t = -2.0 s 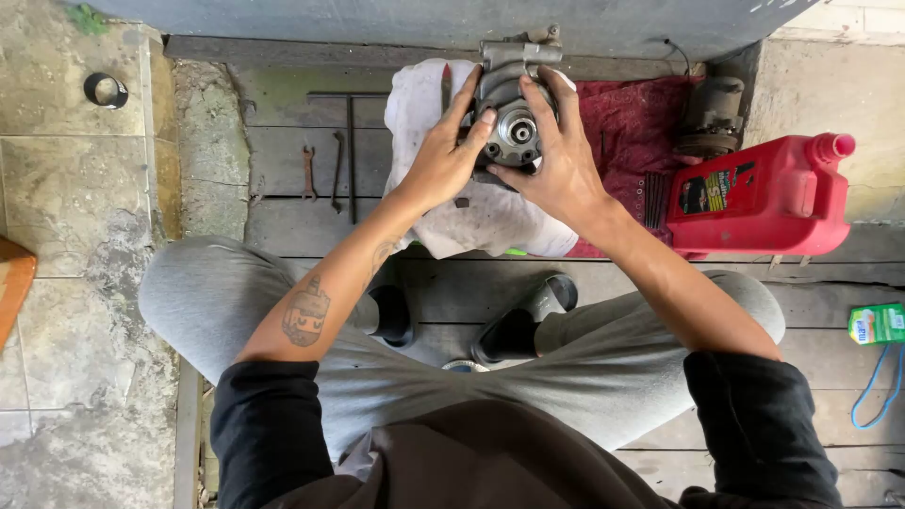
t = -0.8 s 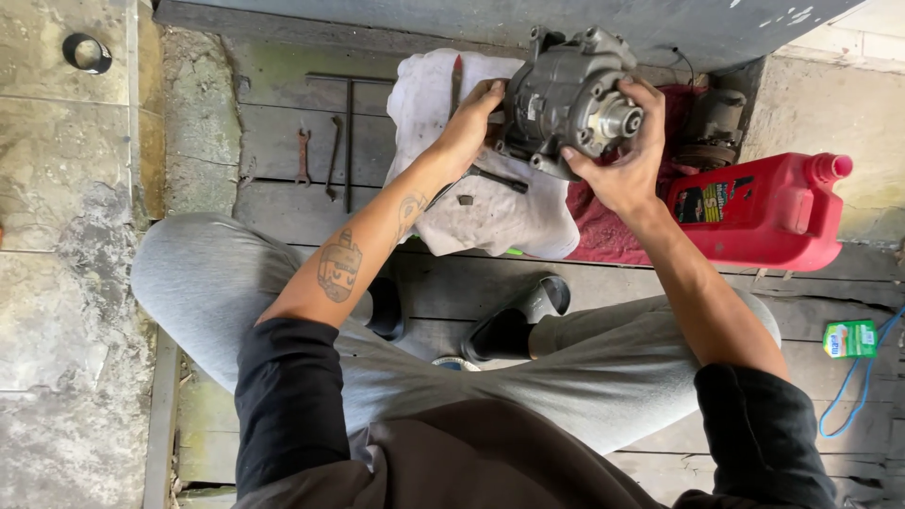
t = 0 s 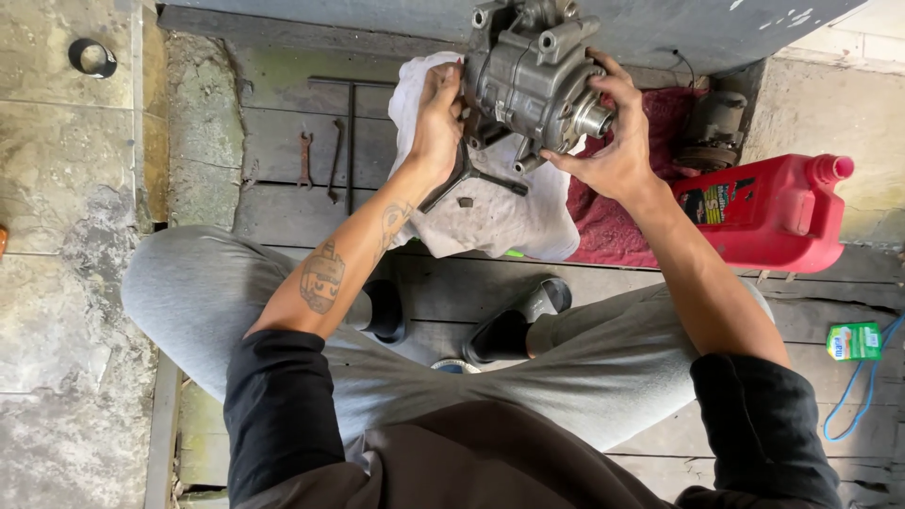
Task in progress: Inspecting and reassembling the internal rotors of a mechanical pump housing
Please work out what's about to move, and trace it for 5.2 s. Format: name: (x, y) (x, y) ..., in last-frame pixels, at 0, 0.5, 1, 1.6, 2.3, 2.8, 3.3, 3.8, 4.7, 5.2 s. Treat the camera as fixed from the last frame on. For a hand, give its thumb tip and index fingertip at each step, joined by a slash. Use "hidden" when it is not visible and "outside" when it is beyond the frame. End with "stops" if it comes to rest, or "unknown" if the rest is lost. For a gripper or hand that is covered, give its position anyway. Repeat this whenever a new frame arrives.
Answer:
grey metal pump body: (544, 85) (541, 80) (553, 93) (556, 96) (563, 98) (571, 94) (562, 96) (540, 97) (570, 93) (588, 91)
pump end cover with star-shaped cavity and brackets: (478, 76) (476, 76) (481, 88) (484, 91) (485, 92) (479, 83) (407, 43) (394, 30) stops
left hand: (447, 71)/(464, 75) (457, 74)/(457, 44) (470, 92)/(464, 64) (476, 88)/(479, 58) (473, 98)/(477, 57) (460, 84)/(478, 51) (348, 28)/(389, 2) (332, 15)/outside stops
right hand: (545, 151)/(595, 82) (551, 133)/(589, 56) (555, 136)/(580, 54) (550, 149)/(577, 59) (554, 147)/(581, 58) (562, 149)/(589, 57) (554, 148)/(579, 59) (545, 147)/(559, 57) (578, 148)/(587, 60) (592, 148)/(594, 66)

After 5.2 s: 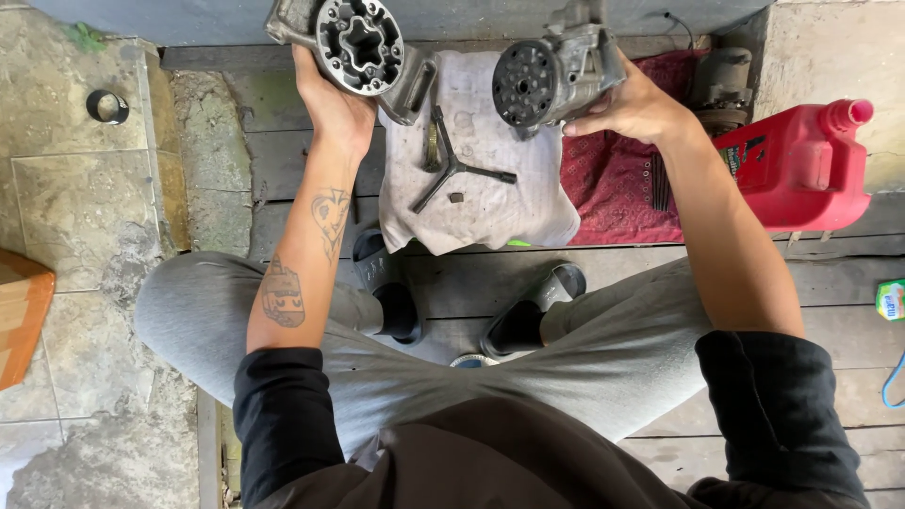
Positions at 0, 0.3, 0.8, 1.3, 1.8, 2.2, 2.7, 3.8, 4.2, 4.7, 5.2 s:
grey metal pump body: (554, 76) (542, 73) (532, 84) (497, 93) (495, 85) (493, 85) (557, 96) stops
pump end cover with star-shaped cavity and brackets: (359, 44) (366, 37) (356, 47) (346, 43) (349, 43) (363, 40) (479, 24) (616, 71) (629, 91) (605, 88) (614, 77)
left hand: (298, 39)/(341, 7) (305, 29)/outside (295, 46)/(337, 13) (284, 38)/(326, 6) (286, 37)/(325, 6) (302, 27)/outside outside (405, 112)/(390, 80) (435, 152)/(434, 130) (448, 156)/(437, 141) (471, 212)/(468, 207)
right hand: (577, 133)/(570, 47) (573, 84)/(573, 37) (578, 41)/(586, 35) (548, 27)/(537, 53) (531, 31)/(510, 38) (522, 33)/(513, 12) (576, 7)/(559, 1) (691, 63)/(623, 48) (703, 82)/(640, 63) (677, 79)/(616, 58) (690, 71)/(600, 51)

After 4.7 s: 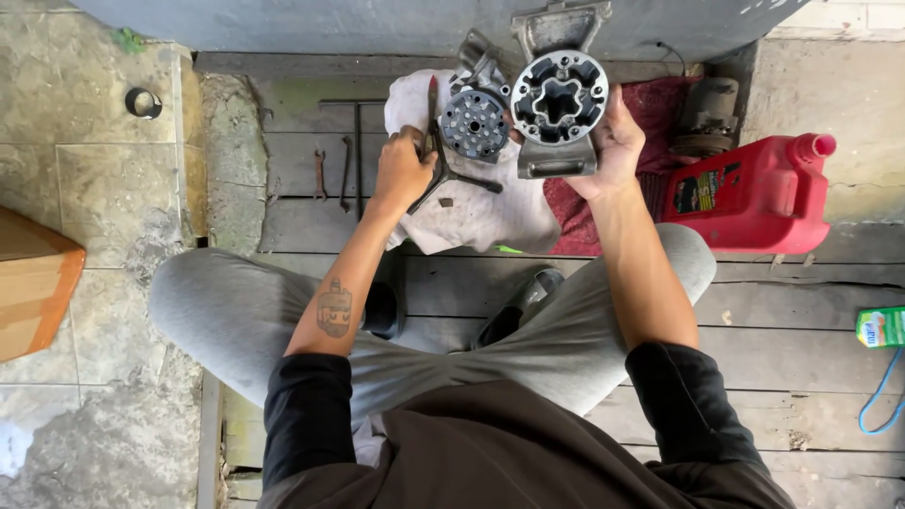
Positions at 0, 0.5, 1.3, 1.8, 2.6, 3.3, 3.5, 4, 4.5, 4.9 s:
pump end cover with star-shaped cavity and brackets: (559, 98) (563, 88) (560, 89) (565, 82) (552, 85) (564, 79) (565, 80) (574, 79) stops
small dark flat piece: (445, 202) (445, 202) (445, 202) (448, 202) hidden hidden hidden hidden (542, 107) (539, 114)
left hand: (429, 157)/(419, 143) (446, 210)/(444, 205) (429, 165)/(421, 158) (454, 212)/(457, 195) (506, 170)/(496, 163) (574, 137)/(559, 133) (580, 134)/(569, 131) (575, 132)/(562, 130) (547, 123)/(540, 98) (544, 123)/(531, 120)
right hand: (620, 92)/(570, 71) (626, 84)/(553, 64) (623, 90)/(552, 64) (627, 83)/(556, 61) (612, 90)/(568, 71) (625, 94)/(579, 70) (624, 97)/(572, 71) (636, 96)/(587, 66) (645, 89)/(596, 64) (643, 92)/(596, 70)

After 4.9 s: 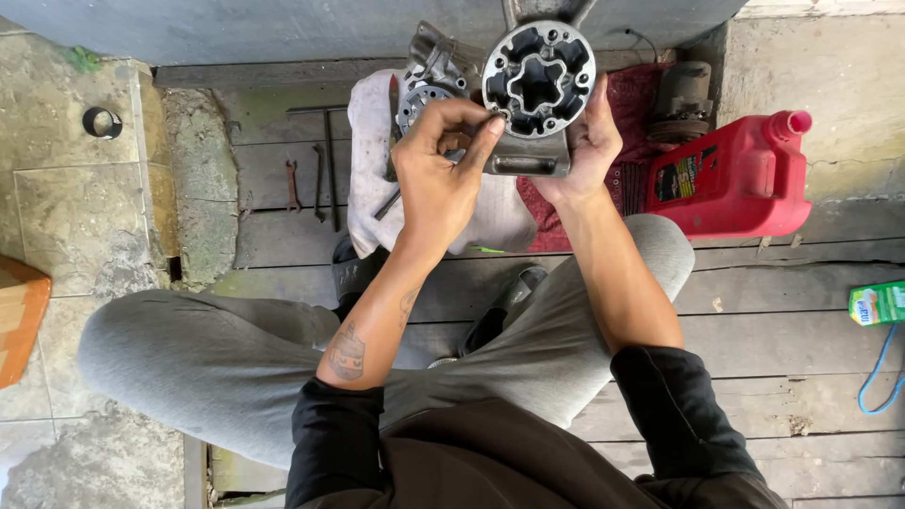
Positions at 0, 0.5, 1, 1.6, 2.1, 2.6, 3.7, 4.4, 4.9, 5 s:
pump end cover with star-shaped cavity and brackets: (539, 78) (536, 76) (532, 81) (534, 84) (531, 89) (530, 75) (523, 88) (536, 85) stops
small dark flat piece: (501, 115) hidden hidden (480, 123) hidden hidden hidden hidden hidden hidden
left hand: (502, 127)/(488, 124) (500, 134)/(471, 115) (483, 122)/(417, 108) (482, 145)/(427, 116) (493, 141)/(467, 90) (472, 117)/(432, 80) (483, 132)/(474, 117) (501, 131)/(493, 122) (494, 120)/(486, 104) (509, 139)/(503, 128)
right hand: (605, 85)/(556, 65) (604, 84)/(550, 60) (598, 91)/(545, 61) (603, 91)/(554, 68) (599, 100)/(547, 69) (597, 86)/(545, 54) (588, 94)/(537, 69) (601, 96)/(552, 66) stops

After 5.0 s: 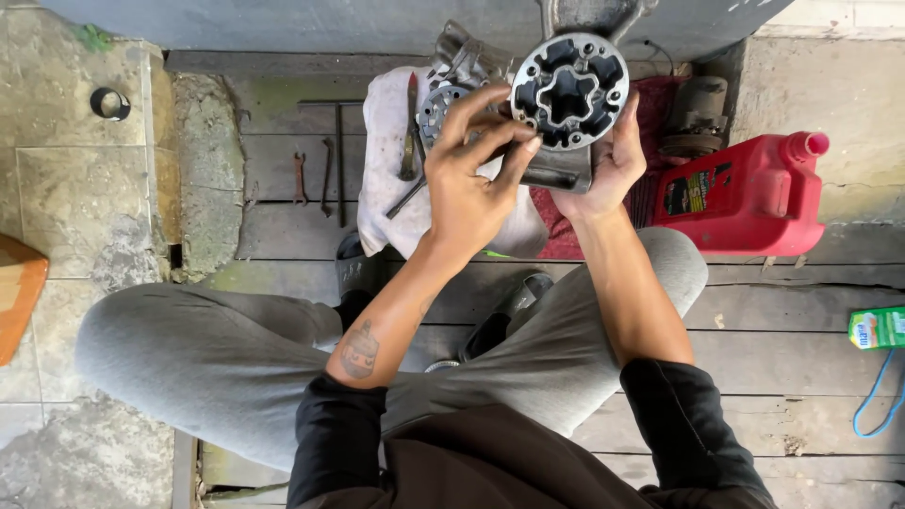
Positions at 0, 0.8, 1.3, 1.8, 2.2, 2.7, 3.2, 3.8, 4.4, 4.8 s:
pump end cover with star-shaped cavity and brackets: (570, 91) (569, 93) (561, 95) (552, 99) (553, 107) (552, 107) (538, 112) (530, 107) stops
left hand: (538, 144)/(534, 133) (495, 98)/(488, 84) (518, 139)/(513, 126) (492, 118)/(488, 111) (501, 121)/(492, 110) (503, 101)/(496, 92) (494, 100)/(489, 94) (494, 90)/(487, 86) (505, 81)/(499, 74) (511, 75)/(505, 71)
right hand: (636, 105)/(588, 75) (637, 104)/(589, 71) (629, 105)/(578, 76) (622, 107)/(569, 77) (622, 110)/(568, 82) (620, 107)/(562, 82) (608, 111)/(555, 90) (596, 104)/(549, 84) (599, 103)/(555, 86) (603, 107)/(557, 85)

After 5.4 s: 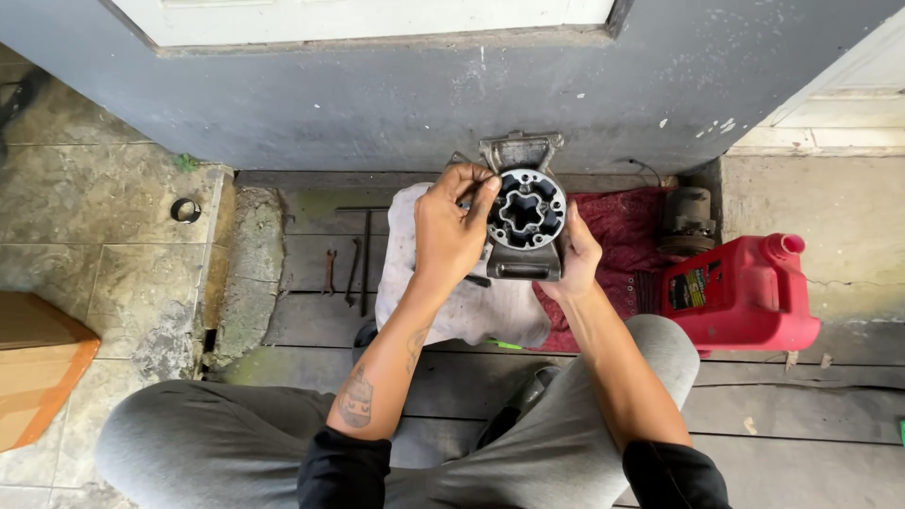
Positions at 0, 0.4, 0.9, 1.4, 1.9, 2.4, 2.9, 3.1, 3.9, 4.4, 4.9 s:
pump end cover with star-shaped cavity and brackets: (525, 209) (530, 210) (527, 208) (544, 196) stops
left hand: (496, 183)/(492, 183) (493, 188)/(491, 186) (496, 178)/(493, 177) (500, 199)/(494, 193) (495, 206)/(476, 176) (489, 192)/(488, 178) (502, 180)/(502, 173) (480, 174)/(477, 162) (524, 181)/(521, 171) (542, 175)/(541, 166) (536, 176)/(543, 164)
right hand: (581, 202)/(539, 183) (586, 210)/(546, 193) (583, 206)/(542, 185) (601, 201)/(561, 183) (595, 206)/(557, 186) (597, 210)/(558, 187) (603, 207)/(562, 185) (610, 204)/(561, 181) (593, 201)/(554, 179) (590, 208)/(563, 181) (587, 208)/(567, 170)

